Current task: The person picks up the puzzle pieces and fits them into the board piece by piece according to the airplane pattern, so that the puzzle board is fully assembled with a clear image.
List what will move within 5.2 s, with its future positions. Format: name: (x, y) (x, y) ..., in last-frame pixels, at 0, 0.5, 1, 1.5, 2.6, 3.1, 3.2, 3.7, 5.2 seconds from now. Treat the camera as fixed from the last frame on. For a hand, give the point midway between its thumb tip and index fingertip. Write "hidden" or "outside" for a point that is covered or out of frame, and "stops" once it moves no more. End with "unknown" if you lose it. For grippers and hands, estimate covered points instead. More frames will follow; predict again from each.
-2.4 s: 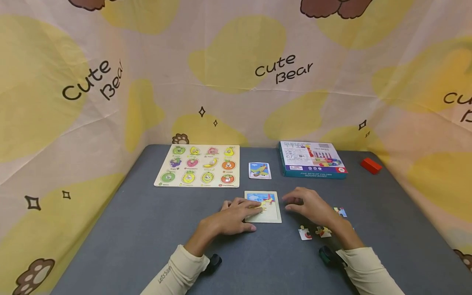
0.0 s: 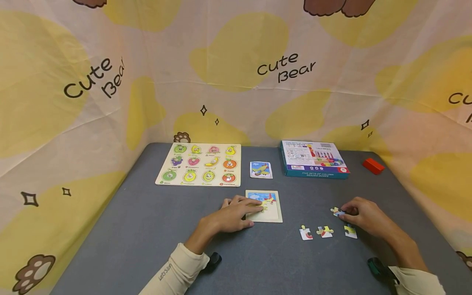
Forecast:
blue and yellow jigsaw piece: (338, 212) (317, 208) (295, 206) (280, 208) (272, 206) stops
right hand: (338, 216) (318, 213) (295, 208) (279, 208) (272, 208) stops

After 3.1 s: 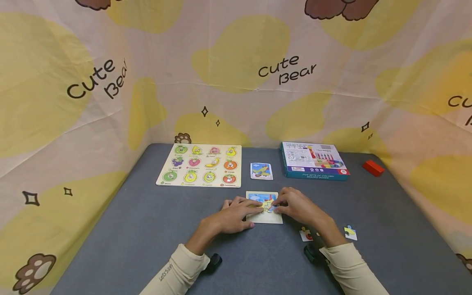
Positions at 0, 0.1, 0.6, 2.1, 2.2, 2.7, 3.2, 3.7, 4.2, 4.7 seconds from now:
left hand: (257, 217) (257, 217) (257, 217) (257, 217) (257, 218) (257, 218) (263, 220) (265, 220) (261, 217) (248, 213)
right hand: (271, 209) (271, 209) (268, 208) (269, 209) (269, 210) (270, 209) (270, 208) (273, 210) (293, 226) (305, 240)

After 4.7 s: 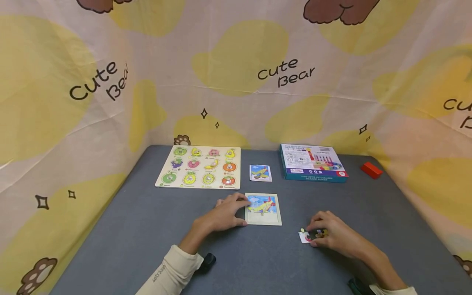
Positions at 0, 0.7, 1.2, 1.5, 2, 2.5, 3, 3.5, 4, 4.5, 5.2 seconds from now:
white and red jigsaw piece: (305, 236) (303, 236) (294, 232) (283, 225) (263, 219) (253, 216) stops
right hand: (304, 241) (302, 242) (292, 237) (283, 229) (263, 221) (253, 218) (251, 217) (250, 217) (250, 217) (252, 217) (271, 217)

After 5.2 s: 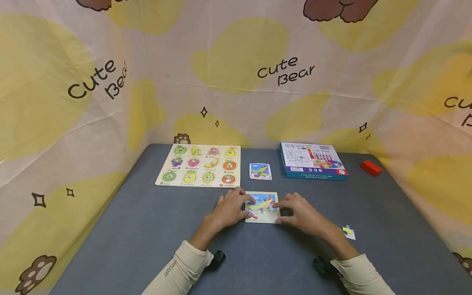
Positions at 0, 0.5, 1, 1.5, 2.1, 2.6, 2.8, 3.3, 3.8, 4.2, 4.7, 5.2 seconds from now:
yellow, red and white jigsaw piece: (325, 233) (325, 233) (325, 233) (323, 233) (322, 232) (306, 223) (297, 220) (275, 217) (263, 214) stops
right hand: (271, 216) (295, 222) (314, 232) (323, 237) (322, 236) (306, 226) (297, 223) (274, 219) (264, 217) (262, 217) stops

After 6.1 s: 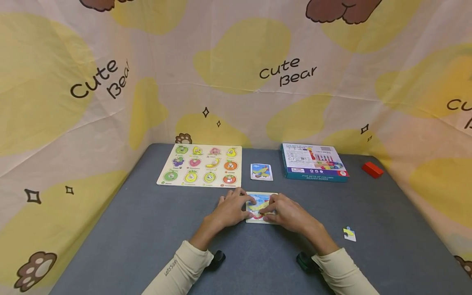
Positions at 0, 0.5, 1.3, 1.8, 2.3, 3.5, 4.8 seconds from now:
yellow, blue and white jigsaw piece: (350, 234) (350, 234) (350, 234) hidden hidden (351, 234) (307, 219)
right hand: (260, 217) (262, 216) (267, 214) (291, 217) (323, 226) (350, 237) (305, 223)

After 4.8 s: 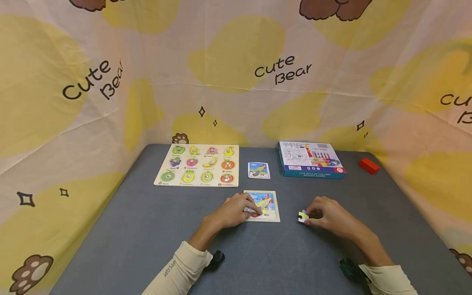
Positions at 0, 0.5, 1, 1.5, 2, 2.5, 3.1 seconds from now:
yellow, blue and white jigsaw piece: (304, 216) (282, 215) (272, 214) stops
right hand: (302, 221) (281, 218) (272, 216) (269, 214) stops

